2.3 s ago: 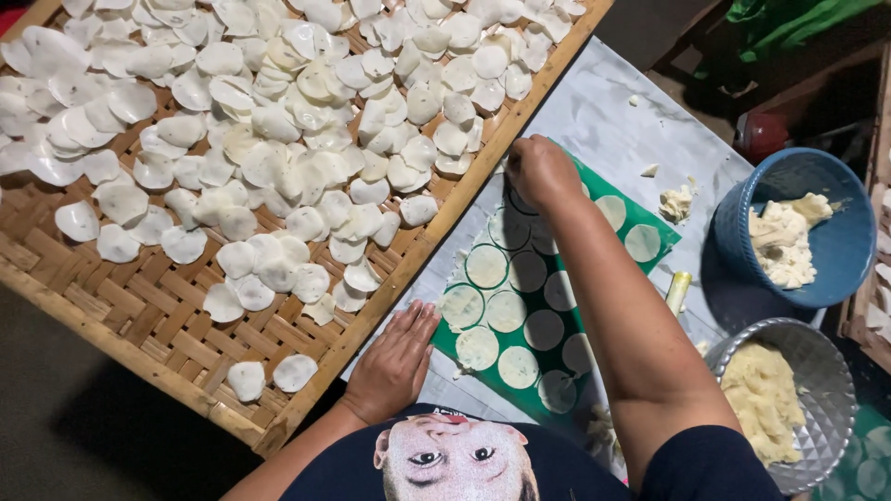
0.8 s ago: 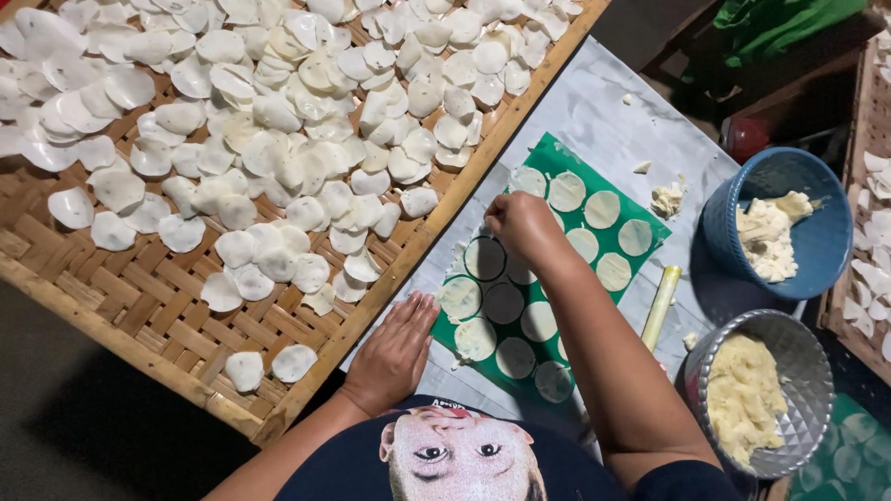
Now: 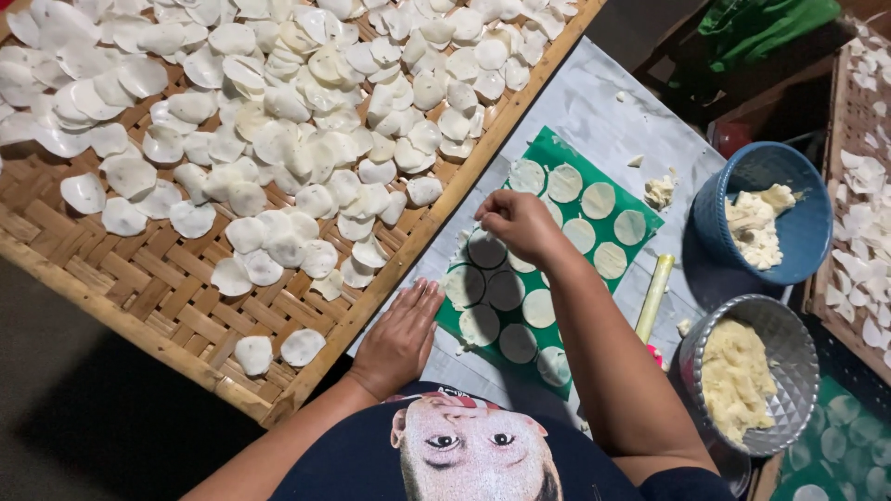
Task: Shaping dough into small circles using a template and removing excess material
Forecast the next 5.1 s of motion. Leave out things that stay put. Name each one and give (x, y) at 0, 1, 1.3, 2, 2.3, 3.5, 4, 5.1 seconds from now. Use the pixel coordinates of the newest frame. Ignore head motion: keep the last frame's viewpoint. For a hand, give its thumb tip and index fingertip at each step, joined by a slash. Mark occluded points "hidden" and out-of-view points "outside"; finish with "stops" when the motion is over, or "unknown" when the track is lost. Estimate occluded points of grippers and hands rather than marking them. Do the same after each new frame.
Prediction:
left hand: (435, 320)/(444, 289) (431, 319)/(437, 288) (433, 318)/(437, 286) (429, 316)/(436, 286) (429, 316)/(431, 285) (435, 304)/(451, 290) (452, 322)/(460, 295) (457, 314)/(469, 292)
right hand: (483, 223)/(484, 223) (463, 256)/(467, 251) (454, 259)/(461, 260) (462, 308)/(463, 305) (442, 285)/(451, 282) (558, 266)/(555, 253) (667, 184)/(684, 168) (569, 171)/(570, 166)

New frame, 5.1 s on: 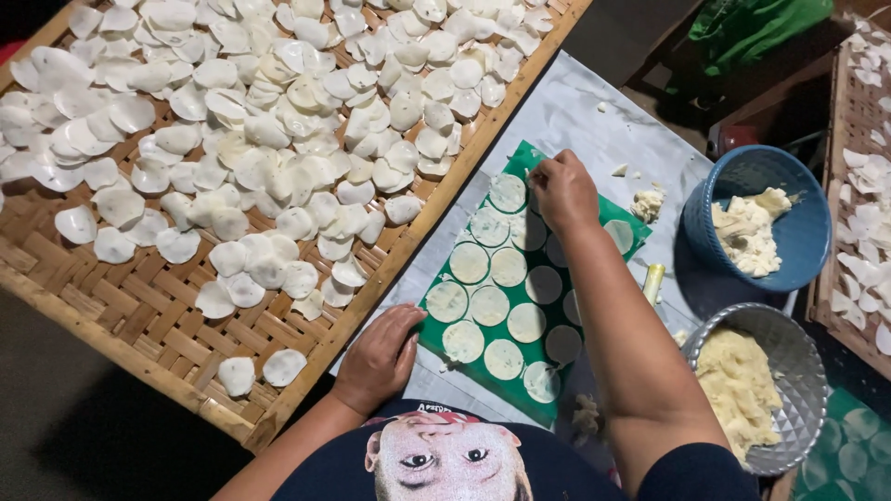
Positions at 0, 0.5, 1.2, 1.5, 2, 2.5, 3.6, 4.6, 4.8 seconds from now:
right hand: (536, 183)/(536, 179) (551, 148)/(562, 158) (649, 158)/(650, 146) (530, 200)/(530, 196) (496, 202)/(495, 200) (530, 162)/(520, 166) (494, 215)/(498, 204) (487, 192)/(484, 185) (483, 216)/(482, 214)

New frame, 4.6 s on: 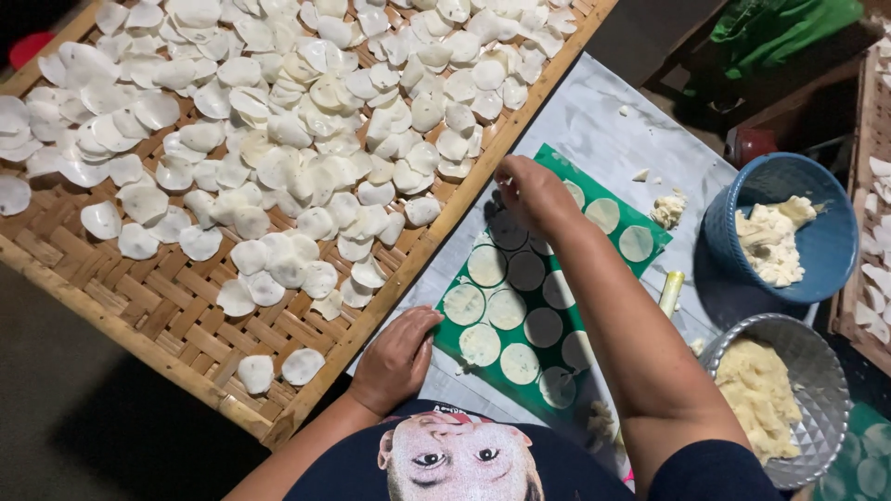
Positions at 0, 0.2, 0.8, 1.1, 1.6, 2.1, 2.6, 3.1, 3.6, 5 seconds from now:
right hand: (505, 192)/(502, 185) (500, 217)/(499, 214) (485, 240)/(491, 234) (492, 220)/(492, 215) (562, 214)/(561, 210) (538, 220)/(541, 217) (554, 205)/(556, 205) (561, 215)/(560, 213) (543, 210)/(549, 213) (558, 203)/(559, 201)

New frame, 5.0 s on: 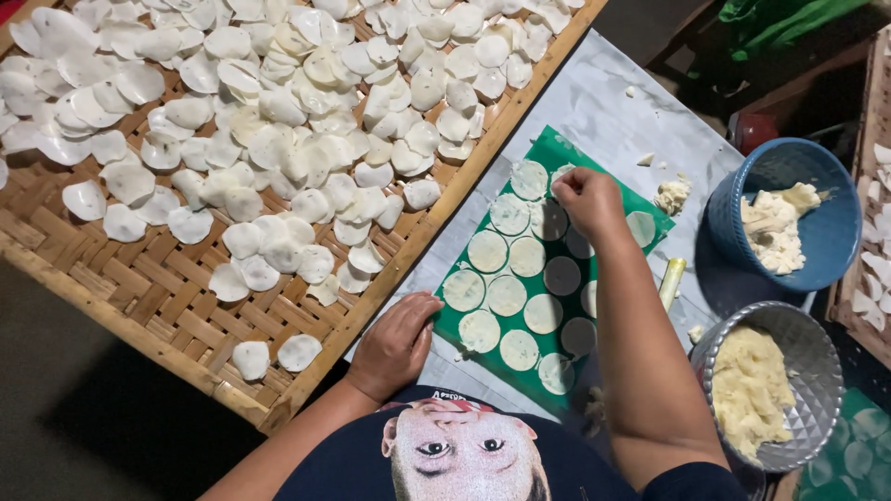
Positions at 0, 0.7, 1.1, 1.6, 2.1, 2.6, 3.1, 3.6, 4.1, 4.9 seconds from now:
right hand: (557, 191)/(558, 189) (533, 208)/(534, 200) (557, 213)/(549, 208) (528, 239)/(535, 243) (526, 238)/(535, 238) (532, 228)/(535, 223) (516, 239)/(523, 243) (503, 221)/(502, 216) (497, 226)/(497, 216) (504, 270)/(511, 269)

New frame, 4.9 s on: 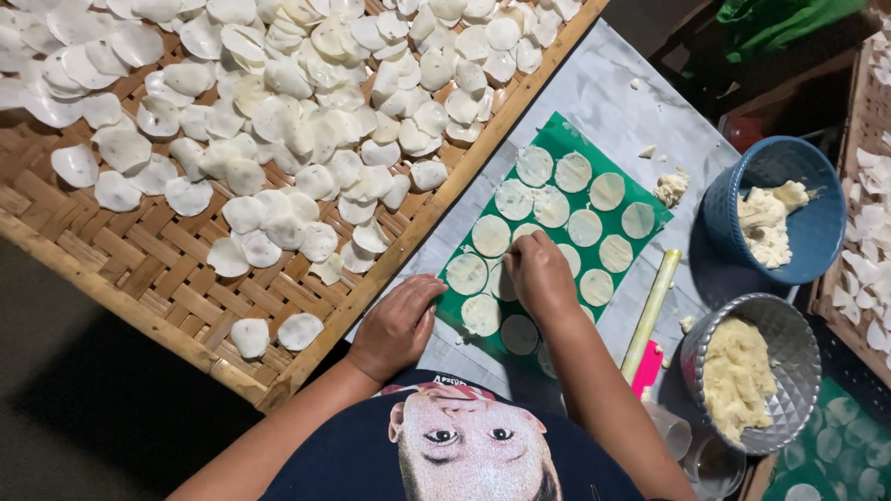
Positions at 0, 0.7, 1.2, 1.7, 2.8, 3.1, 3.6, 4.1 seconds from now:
right hand: (507, 259)/(514, 257) (511, 257)/(513, 259) (509, 276)/(515, 276) (493, 266)/(501, 271) (500, 286)/(499, 280) (518, 259)/(513, 248) (464, 247)/(470, 246) (582, 276)/(586, 265)

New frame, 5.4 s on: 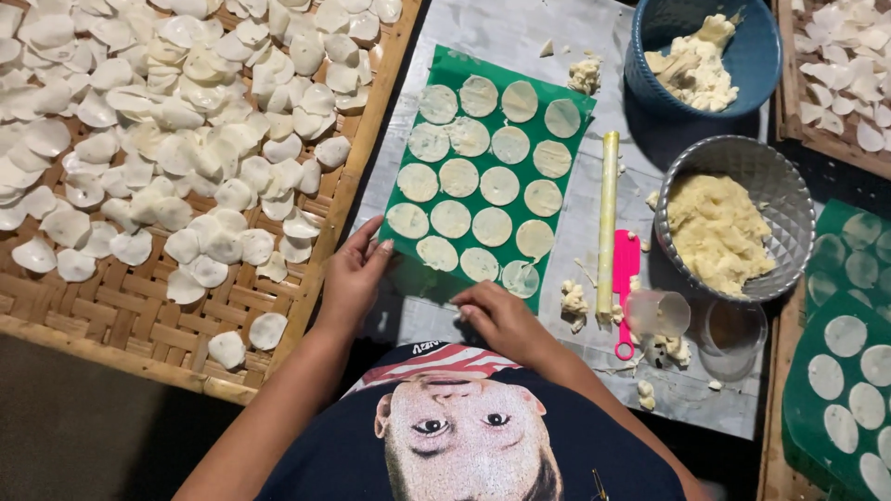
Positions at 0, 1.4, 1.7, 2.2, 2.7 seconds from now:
green plastic sheet with dough circles: (479, 182) (485, 187) (486, 189) (484, 199) (492, 202)
left hand: (389, 249)/(380, 217) (389, 273)/(383, 263) (386, 260)/(394, 260) (394, 273)/(404, 256) (438, 306)/(447, 290)
right hand: (464, 311)/(455, 303) (568, 306)/(566, 299) (570, 308)/(570, 302) (571, 320)/(573, 303) (516, 291)/(526, 310)

